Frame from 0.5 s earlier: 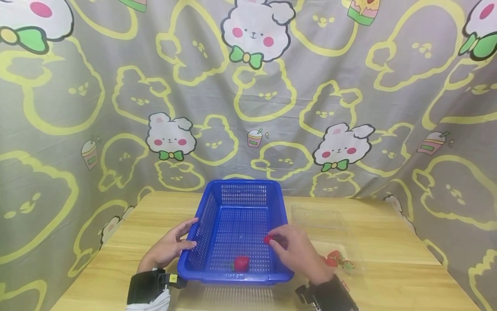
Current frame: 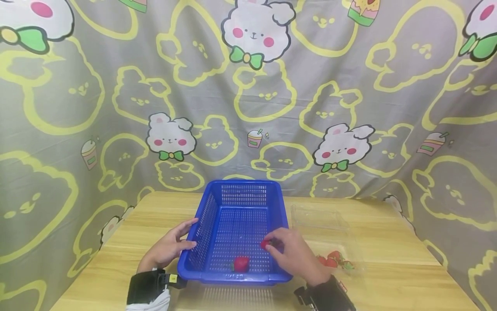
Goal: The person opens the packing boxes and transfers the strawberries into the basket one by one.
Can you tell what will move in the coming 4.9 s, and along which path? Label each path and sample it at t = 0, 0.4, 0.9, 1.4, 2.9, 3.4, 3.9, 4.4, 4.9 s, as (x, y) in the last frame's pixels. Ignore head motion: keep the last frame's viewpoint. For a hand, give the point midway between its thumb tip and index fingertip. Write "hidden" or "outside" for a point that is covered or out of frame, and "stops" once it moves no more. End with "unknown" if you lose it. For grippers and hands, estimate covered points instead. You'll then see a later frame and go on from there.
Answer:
red strawberry: (265, 244) (264, 248) (265, 253) (266, 253) (242, 261) stops
right hand: (266, 247) (264, 250) (262, 255) (263, 255) (277, 239) (289, 233) (298, 232) (310, 241) (314, 250)

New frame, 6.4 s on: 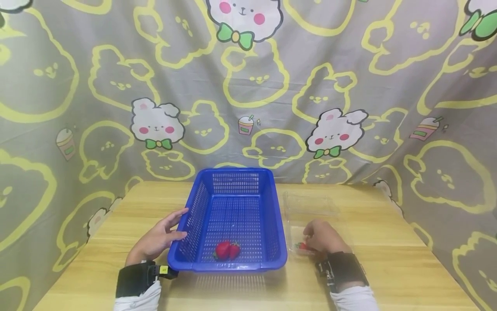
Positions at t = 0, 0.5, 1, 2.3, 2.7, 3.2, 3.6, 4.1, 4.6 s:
red strawberry: hidden hidden (308, 239) (307, 235) (305, 234) (305, 232) (304, 231) stops
right hand: (309, 244) (309, 242) (309, 239) (307, 233) (306, 231) (306, 229) (306, 228) stops

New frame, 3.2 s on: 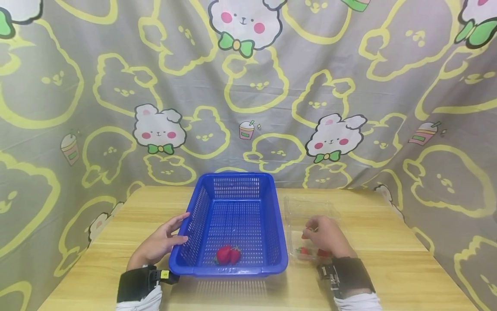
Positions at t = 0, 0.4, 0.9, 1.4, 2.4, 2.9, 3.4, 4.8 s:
red strawberry: (305, 236) (305, 234) (304, 232) (303, 231) (299, 229) (298, 227) (296, 226) (288, 224)
right hand: (307, 233) (306, 231) (305, 231) (304, 229) (300, 225) (298, 225) (297, 223) (289, 222)

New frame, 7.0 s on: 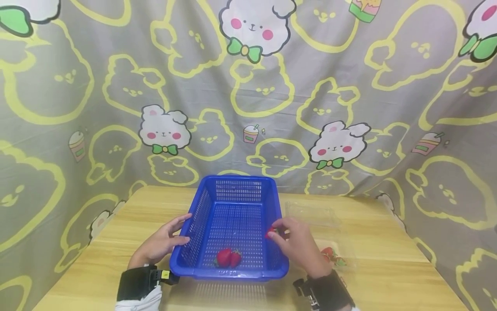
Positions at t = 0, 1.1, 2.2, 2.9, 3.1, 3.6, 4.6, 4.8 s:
red strawberry: (270, 234) (261, 245) (230, 264) stops
right hand: (270, 234) (258, 247) (261, 243) (290, 226) (304, 227) (322, 243) (322, 248) (321, 249)

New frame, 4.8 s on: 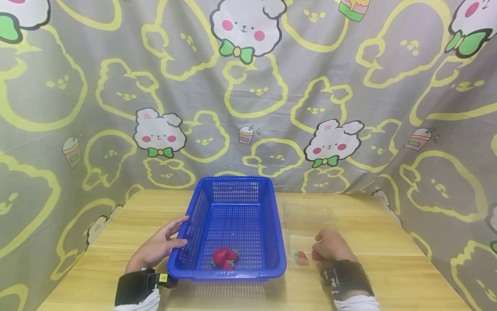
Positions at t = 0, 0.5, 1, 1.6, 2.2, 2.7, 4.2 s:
red strawberry: (318, 247) (314, 245) (313, 243) (313, 241) (312, 238) (311, 236) (305, 229)
right hand: (318, 247) (316, 247) (314, 244) (313, 242) (314, 240) (313, 238) (304, 229)

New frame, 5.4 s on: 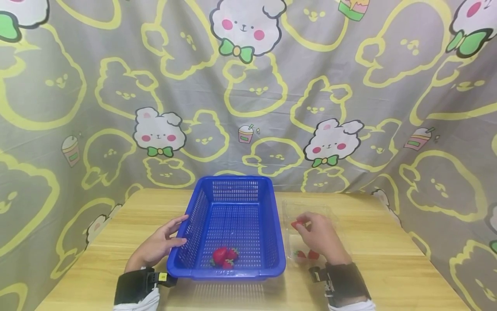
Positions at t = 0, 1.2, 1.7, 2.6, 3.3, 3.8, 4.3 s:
red strawberry: (296, 225) (288, 224) (283, 224) (271, 227) (259, 233) (253, 241) (251, 244)
right hand: (296, 225) (287, 224) (280, 225) (271, 229) (259, 235) (252, 243) (251, 245)

